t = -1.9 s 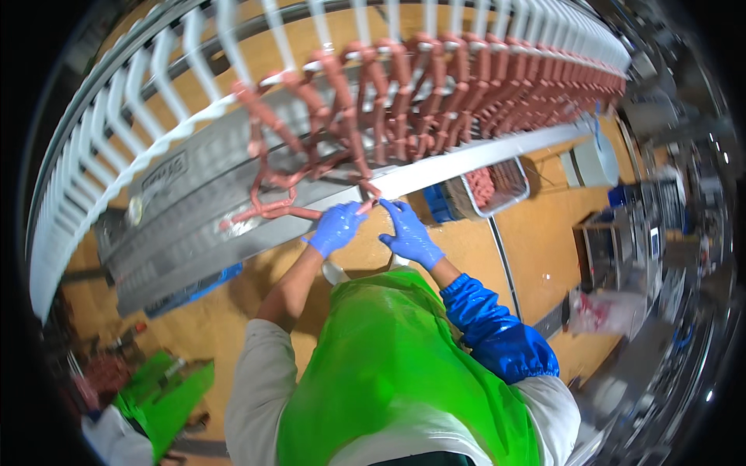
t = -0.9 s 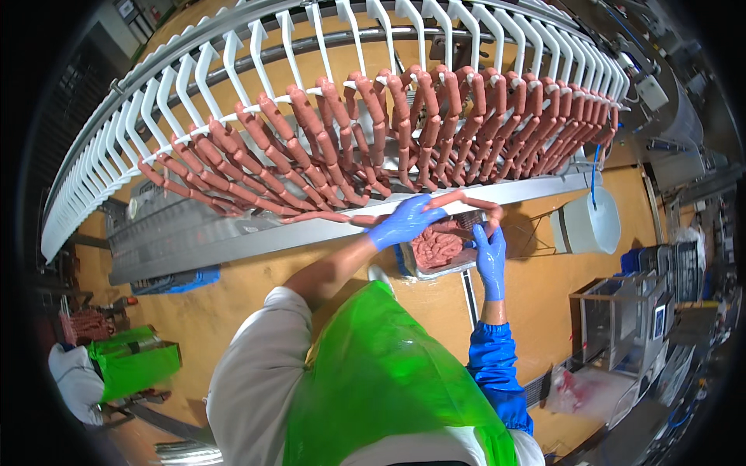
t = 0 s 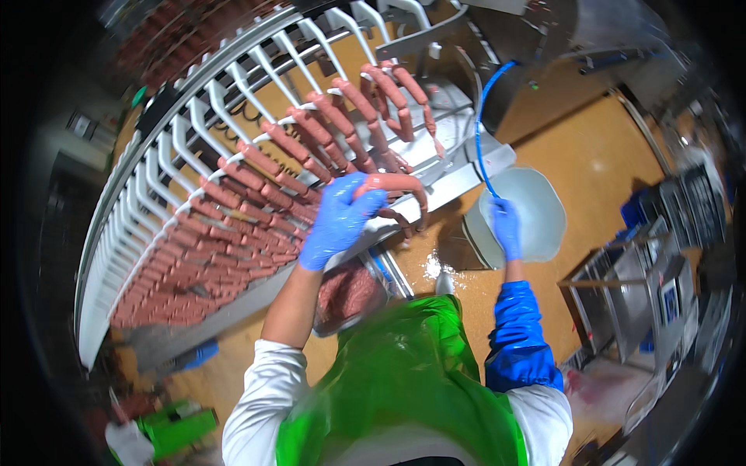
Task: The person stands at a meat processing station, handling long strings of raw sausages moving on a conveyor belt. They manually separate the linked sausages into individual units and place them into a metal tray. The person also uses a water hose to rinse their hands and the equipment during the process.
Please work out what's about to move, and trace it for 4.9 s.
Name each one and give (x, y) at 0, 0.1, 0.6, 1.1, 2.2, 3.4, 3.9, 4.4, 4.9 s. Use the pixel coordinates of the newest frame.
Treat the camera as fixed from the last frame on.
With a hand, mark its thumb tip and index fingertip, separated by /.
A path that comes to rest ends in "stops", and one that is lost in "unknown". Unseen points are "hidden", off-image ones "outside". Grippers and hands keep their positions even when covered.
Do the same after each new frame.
string of raw sausage links in clear casing: (394, 184) (402, 175) (335, 208) (235, 356) (266, 407) (258, 300) (305, 317) (261, 354) (247, 358)
small metal knife: hidden hidden hidden hidden hidden (261, 321) (252, 276) (208, 274) (185, 272)
left hand: (378, 191)/(380, 188) (390, 176)/(392, 182) (310, 200)/(320, 207) (236, 356)/(247, 353) (266, 423)/(274, 422) (245, 300)/(272, 283) (299, 320)/(309, 313) (256, 358)/(278, 354) (248, 364)/(254, 350)
right hand: (495, 207)/(494, 201) (514, 218)/(518, 218) (467, 189)/(473, 200) (176, 242)/(186, 234) (103, 229)/(101, 224) (281, 339)/(271, 339) (275, 301)/(266, 292) (195, 304)/(197, 285) (192, 283)/(196, 273)

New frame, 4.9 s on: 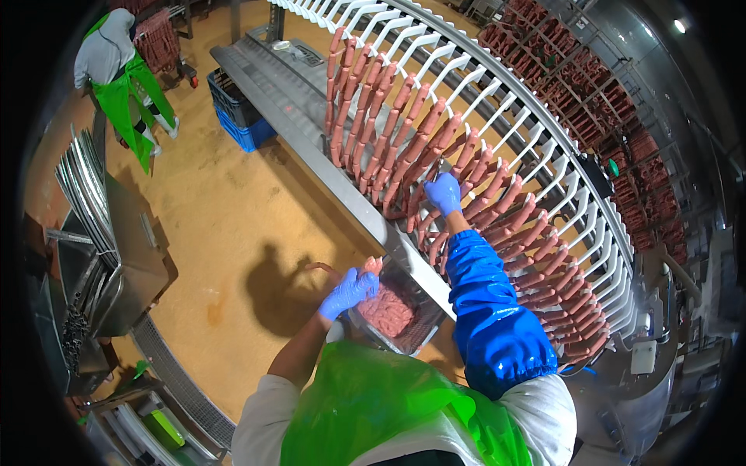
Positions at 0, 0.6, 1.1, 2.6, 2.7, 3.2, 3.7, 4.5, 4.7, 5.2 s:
string of raw sausage links in clear casing: (369, 269) (409, 291) (360, 293) (381, 288) (386, 292) (431, 311) (523, 357) (581, 392) (595, 404) (497, 415)
small metal knife: (436, 172) (441, 202) (426, 191) hidden hidden hidden hidden hidden hidden hidden
left hand: (371, 276)/(379, 273) (410, 297)/(416, 293) (360, 299)/(362, 315) (382, 300)/(390, 286) (389, 300)/(396, 297) (427, 304)/(435, 315) (534, 355)/(507, 365) (584, 386)/(565, 407) (598, 399)/(603, 389) (518, 426)/(522, 415)
right hand: (428, 182)/(434, 185) (443, 201)/(444, 209) (428, 188)/(428, 199) (425, 219)/(428, 219) (421, 255)/(421, 257) (591, 277)/(594, 268) (632, 259)/(632, 255) (509, 410)/(514, 390) (541, 421)/(553, 409) (474, 422)/(478, 417)

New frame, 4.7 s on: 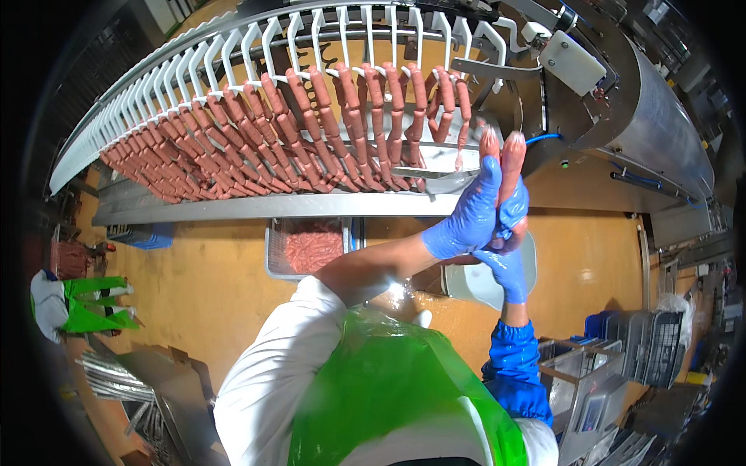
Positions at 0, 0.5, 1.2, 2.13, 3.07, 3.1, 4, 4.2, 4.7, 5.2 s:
string of raw sausage links in clear casing: (507, 172) (483, 262) (533, 229) (484, 206) (478, 243) (477, 245) (559, 293) (571, 285) (485, 279) (547, 216)
left hand: (485, 161)/(508, 141) (508, 261)/(506, 244) (540, 175)/(526, 193) (498, 166)/(486, 167) (486, 166)/(475, 156) (484, 166)/(473, 156) (499, 166)/(481, 146) (505, 219)/(504, 207) (484, 292)/(480, 288) (554, 230)/(547, 226)
right hand: (473, 247)/(480, 221) (474, 285)/(478, 275) (538, 267)/(522, 263) (481, 172)/(475, 174) (499, 216)/(487, 223) (500, 218)/(488, 226) (557, 305)/(554, 318) (588, 270)/(579, 281) (486, 284)/(488, 283) (591, 205)/(582, 203)

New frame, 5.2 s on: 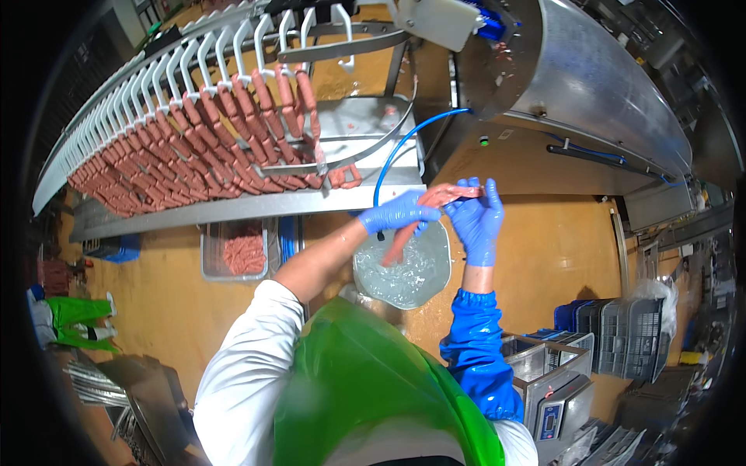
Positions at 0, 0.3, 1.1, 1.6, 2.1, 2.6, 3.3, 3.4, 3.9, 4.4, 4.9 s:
string of raw sausage links in clear casing: (429, 200) (466, 118) (376, 212) (362, 189) (369, 201) (376, 214) (386, 239) (386, 247) (461, 339) (416, 421) outside
left hand: (438, 216)/(437, 213) (451, 131)/(458, 116) (389, 155)/(381, 152) (374, 151)/(367, 141) (376, 149)/(369, 136) (379, 150)/(369, 134) (375, 145)/(368, 131) (372, 146)/(366, 131) (361, 140)/(362, 127) (393, 283)/(403, 273) (390, 300)/(377, 292)
right hand: (491, 182)/(476, 180) (501, 179)/(487, 186) (368, 166)/(362, 171) (362, 199)/(367, 209) (383, 228)/(390, 239) (399, 258)/(406, 270) (418, 326)/(424, 331) (420, 334)/(428, 337) (482, 379)/(479, 377) (396, 434)/(396, 434) outside

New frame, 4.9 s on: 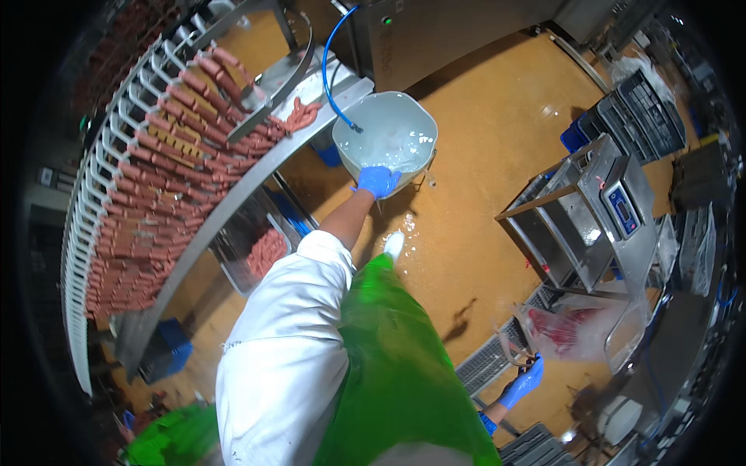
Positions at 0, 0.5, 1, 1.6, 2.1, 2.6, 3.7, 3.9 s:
string of raw sausage links in clear casing: (513, 349) (650, 363) (653, 353) hidden hidden hidden hidden hidden
left hand: (401, 175)/(387, 181) (389, 177)/(379, 177) (409, 254)/(399, 247) (426, 297)/(419, 299) (367, 355)/(369, 361) (323, 344)/(325, 349) (288, 292)/(294, 294) (303, 284)/(307, 288)
right hand: (541, 361)/(538, 355) (670, 383)/(673, 378) (669, 366)/(672, 365) (559, 234)/(569, 218) (381, 180)/(379, 153) (298, 120)/(311, 101) (311, 125)/(315, 121) (308, 119)/(307, 105)

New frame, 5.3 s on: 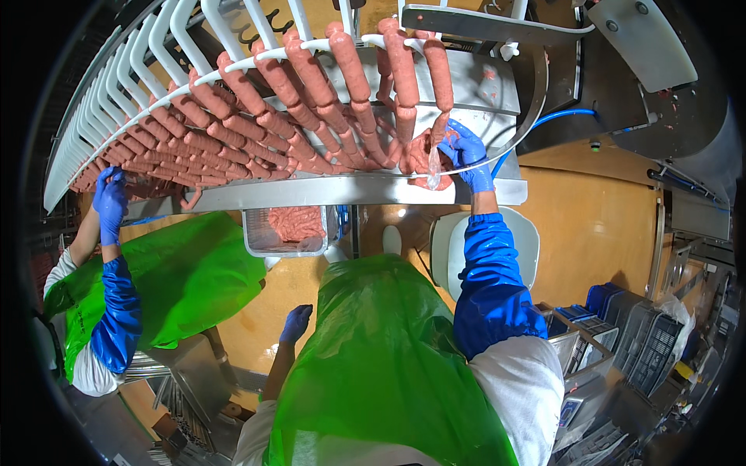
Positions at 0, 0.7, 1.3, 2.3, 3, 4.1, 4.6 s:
left hand: (308, 309)/(311, 307) (306, 312)/(309, 307) (306, 307)/(310, 301) (318, 285)/(320, 281) (317, 289)/(318, 287) (315, 298)/(321, 291) (314, 305)/(318, 299)
right hand: (453, 137)/(447, 122) (443, 133)/(435, 124) (460, 133)/(452, 138) (401, 163)/(404, 160) (391, 175)/(395, 168) (439, 172)/(435, 178) (443, 172)/(437, 170)

